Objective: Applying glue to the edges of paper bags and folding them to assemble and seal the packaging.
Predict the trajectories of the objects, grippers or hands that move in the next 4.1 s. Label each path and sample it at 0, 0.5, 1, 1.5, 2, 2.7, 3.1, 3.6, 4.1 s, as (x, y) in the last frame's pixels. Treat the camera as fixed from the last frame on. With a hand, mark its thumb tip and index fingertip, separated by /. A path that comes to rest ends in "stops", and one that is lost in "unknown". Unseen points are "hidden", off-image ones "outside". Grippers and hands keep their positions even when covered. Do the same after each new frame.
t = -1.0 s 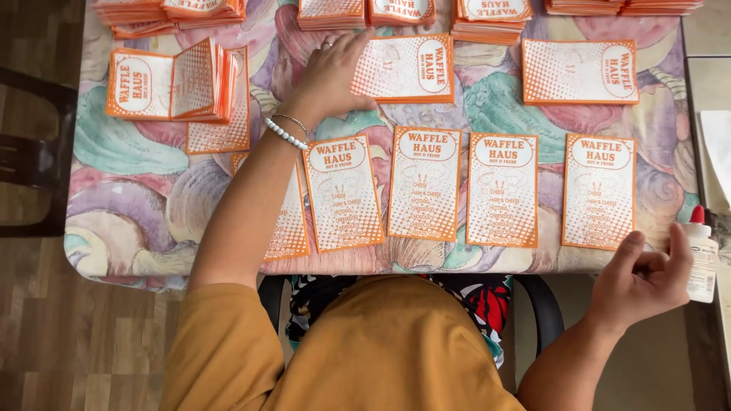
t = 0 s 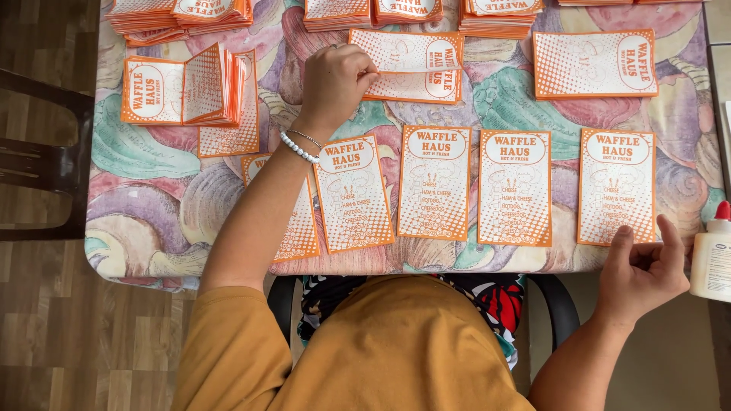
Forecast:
stack of orange and white Waffle Haus paper bags: (405, 67) (406, 66) (410, 75) (409, 76) (411, 73) (413, 43) (399, 67) stops
left hand: (378, 76)/(369, 78) (367, 62)/(383, 35) (361, 75)/(376, 49) (376, 93)/(374, 40) (368, 79)/(379, 46) (352, 52)/(367, 54) (375, 85)/(384, 84) (440, 130)/(444, 91) (583, 285)/(609, 261)
right hand: (631, 227)/(658, 220) (629, 225)/(654, 218) (634, 229)/(653, 222) (637, 233)/(651, 229) (637, 236)/(650, 230) (639, 239)/(650, 233) (638, 236)/(653, 234) (644, 237)/(676, 241) (689, 265)/(682, 273)

